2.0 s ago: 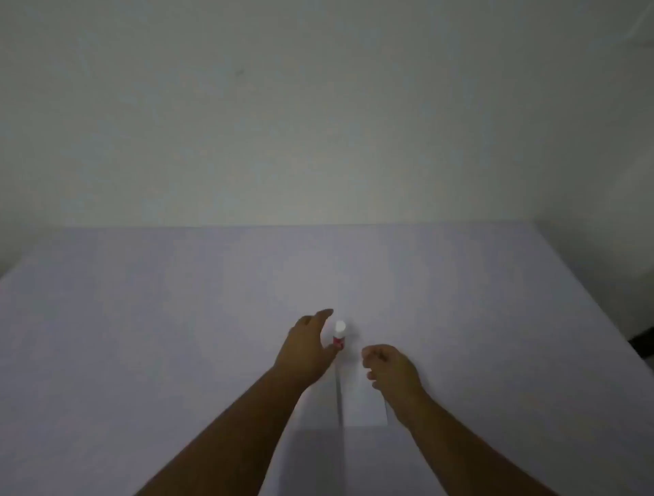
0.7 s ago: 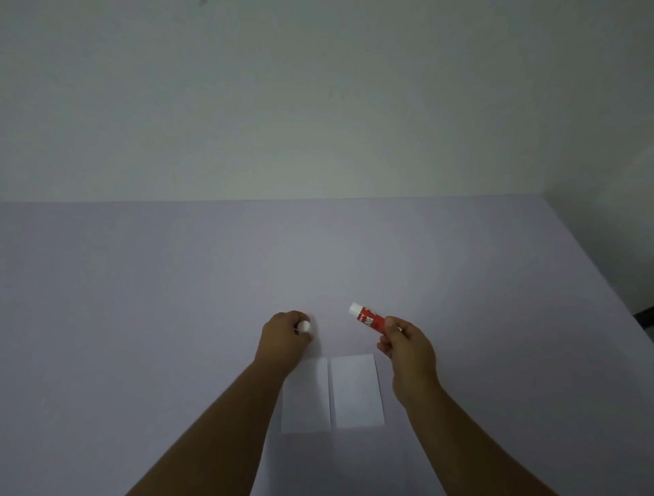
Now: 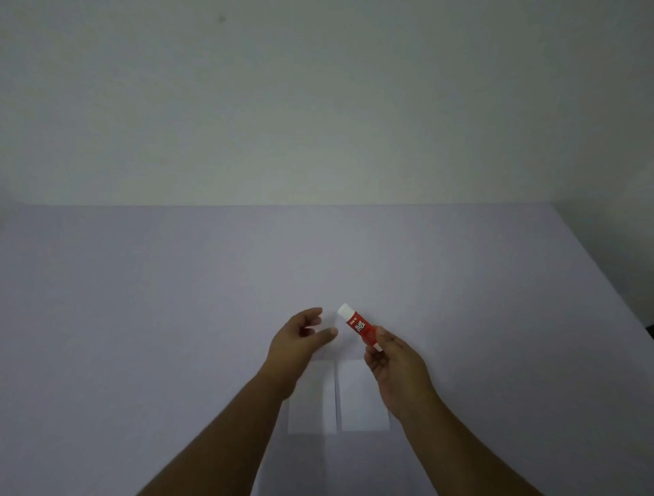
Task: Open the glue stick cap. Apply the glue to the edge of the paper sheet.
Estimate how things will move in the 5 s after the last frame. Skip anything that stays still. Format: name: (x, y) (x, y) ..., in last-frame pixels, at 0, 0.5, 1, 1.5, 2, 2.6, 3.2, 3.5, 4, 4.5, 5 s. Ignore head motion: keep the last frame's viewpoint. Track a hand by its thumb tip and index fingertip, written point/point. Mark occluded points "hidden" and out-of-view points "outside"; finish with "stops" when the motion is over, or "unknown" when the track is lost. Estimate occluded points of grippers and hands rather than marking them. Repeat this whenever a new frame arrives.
red glue stick: (360, 325) (341, 340) (343, 358) (336, 357) (340, 355) (338, 354) (365, 361) (346, 375) (316, 373) (318, 363) (328, 367)
left hand: (336, 328)/(323, 309) (330, 329)/(331, 320) (332, 341)/(336, 331) (323, 340)/(328, 333) (326, 337)/(331, 330) (325, 338)/(330, 330) (301, 403)/(296, 362) (306, 418)/(297, 359) stops
right hand: (376, 330)/(368, 331) (363, 343)/(340, 362) (365, 357)/(339, 389) (355, 370)/(342, 375) (365, 357)/(337, 390) (361, 365)/(338, 377) (375, 360)/(374, 361) (348, 373)/(348, 366) (309, 372)/(312, 365) (311, 363)/(315, 358) (321, 370)/(324, 366)

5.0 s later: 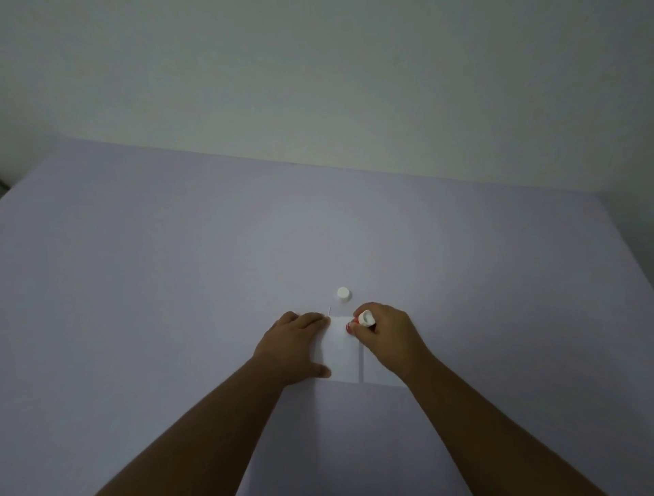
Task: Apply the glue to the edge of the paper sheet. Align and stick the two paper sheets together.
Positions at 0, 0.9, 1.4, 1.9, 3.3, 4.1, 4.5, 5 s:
red glue stick: (360, 322) (346, 334) (344, 346) (357, 354) (369, 283) (368, 292) stops
right hand: (352, 324)/(355, 321) (338, 336)/(340, 332) (337, 346)/(338, 343) (348, 352)/(351, 352) (362, 291)/(369, 283) (375, 319)/(371, 331) (373, 333)/(377, 348) (363, 331)/(363, 347)

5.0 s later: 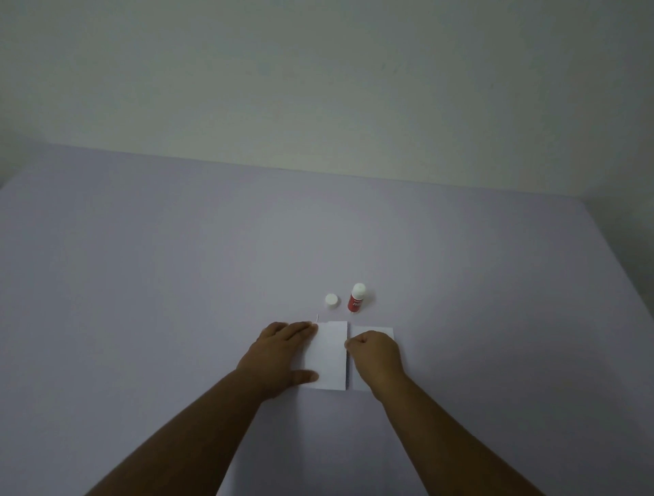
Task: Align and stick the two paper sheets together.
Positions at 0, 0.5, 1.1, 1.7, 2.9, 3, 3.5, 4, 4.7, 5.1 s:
white paper sheet: (327, 356) (338, 352) (354, 359) (371, 362) (381, 357) (382, 357) (381, 359) (381, 358) (383, 361) (374, 378)
left hand: (318, 371)/(312, 321) (317, 345)/(320, 353) (339, 345)/(349, 358) (344, 352)/(342, 358) (356, 346)/(354, 354) (356, 346)/(355, 354) (354, 347)/(350, 357) (352, 348)/(347, 359) (352, 352)/(344, 346) (349, 373)/(342, 349)
right hand: (352, 337)/(351, 354) (366, 338)/(365, 353) (363, 350)/(358, 348) (393, 351)/(392, 361) (398, 351)/(399, 357) (398, 350)/(398, 357) (396, 355)/(399, 364) (397, 354)/(397, 364) (393, 356)/(398, 362) (382, 366)/(390, 371)

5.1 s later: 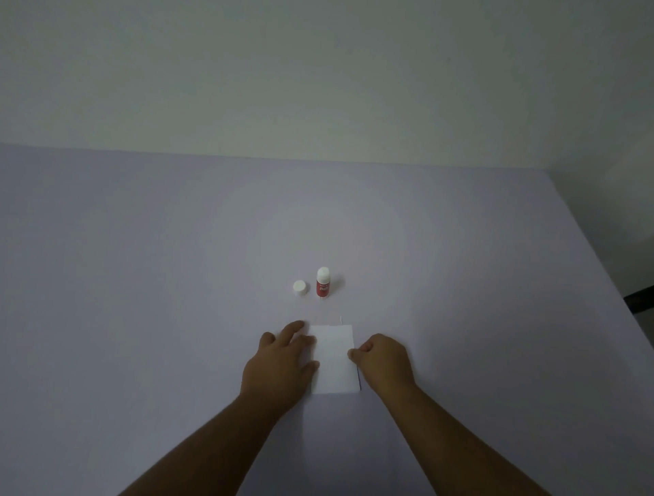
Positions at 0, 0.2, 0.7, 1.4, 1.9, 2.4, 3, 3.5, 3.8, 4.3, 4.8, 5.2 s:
white paper sheet: (333, 359) (309, 360) stops
left hand: (318, 357)/(312, 334) (317, 372)/(307, 336) (299, 378)/(292, 329) stops
right hand: (351, 347)/(360, 352) (346, 351)/(354, 357) (329, 350)/(337, 356) (305, 404)/(305, 367) (309, 398)/(305, 365) (316, 381)/(314, 342) (312, 388)/(309, 351) (318, 401)/(315, 375) (317, 399)/(312, 376) (313, 394)/(310, 372) (313, 361)/(308, 335) (318, 356)/(311, 329)

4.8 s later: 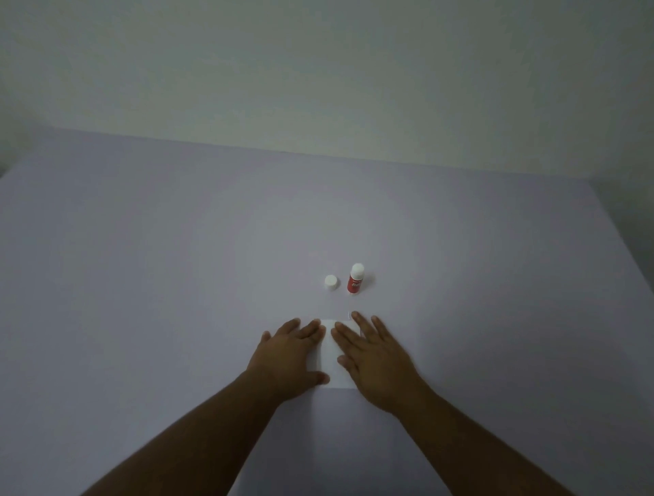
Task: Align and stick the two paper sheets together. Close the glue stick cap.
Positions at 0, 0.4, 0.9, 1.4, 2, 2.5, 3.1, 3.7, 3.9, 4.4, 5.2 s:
left hand: (329, 373)/(322, 320) (329, 373)/(322, 320) (327, 373)/(320, 320) (329, 373)/(321, 320) (357, 288)/(340, 266) (362, 276)/(354, 271) (349, 262)/(348, 267) (340, 263)/(338, 269) (339, 262)/(336, 266) (344, 260)/(340, 264) (329, 264)/(327, 262)
right hand: (343, 355)/(337, 329) (347, 351)/(341, 323) (356, 353)/(351, 323) (354, 397)/(348, 375) (378, 310)/(374, 308) (377, 298)/(376, 296) (363, 293)/(366, 288) (370, 284)/(354, 293) (359, 293)/(358, 291) (369, 288)/(357, 292) (371, 292)/(376, 292)

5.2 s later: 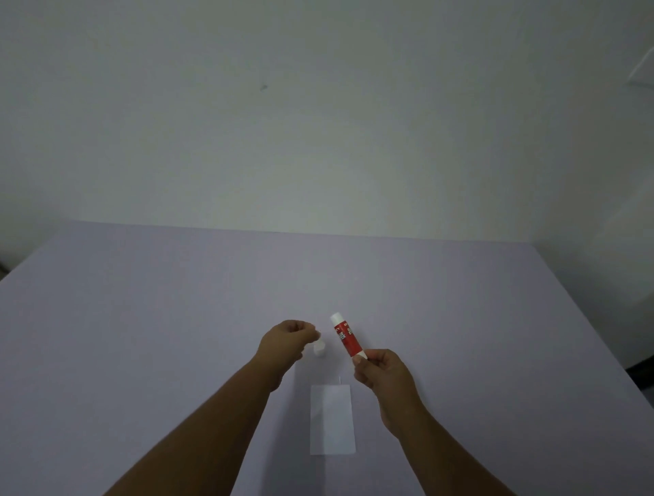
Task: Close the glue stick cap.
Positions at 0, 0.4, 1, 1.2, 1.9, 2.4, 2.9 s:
red glue stick: (347, 337) (349, 346) (346, 351) (341, 355) (335, 358) (356, 344) (350, 354)
white glue stick cap: (319, 348) (318, 344) (317, 337) (316, 334) (326, 331) (363, 328) (352, 344)
left hand: (317, 331)/(315, 329) (322, 345)/(319, 329) (310, 330)/(314, 331) (306, 329)/(311, 332) (322, 326)/(326, 323) (300, 371)/(292, 350) (303, 386)/(292, 362)
right hand: (354, 354)/(359, 354) (356, 358)/(359, 357) (355, 360)/(355, 359) (352, 364)/(352, 360) (341, 370)/(337, 368) (344, 355)/(352, 347) (343, 360)/(349, 356)

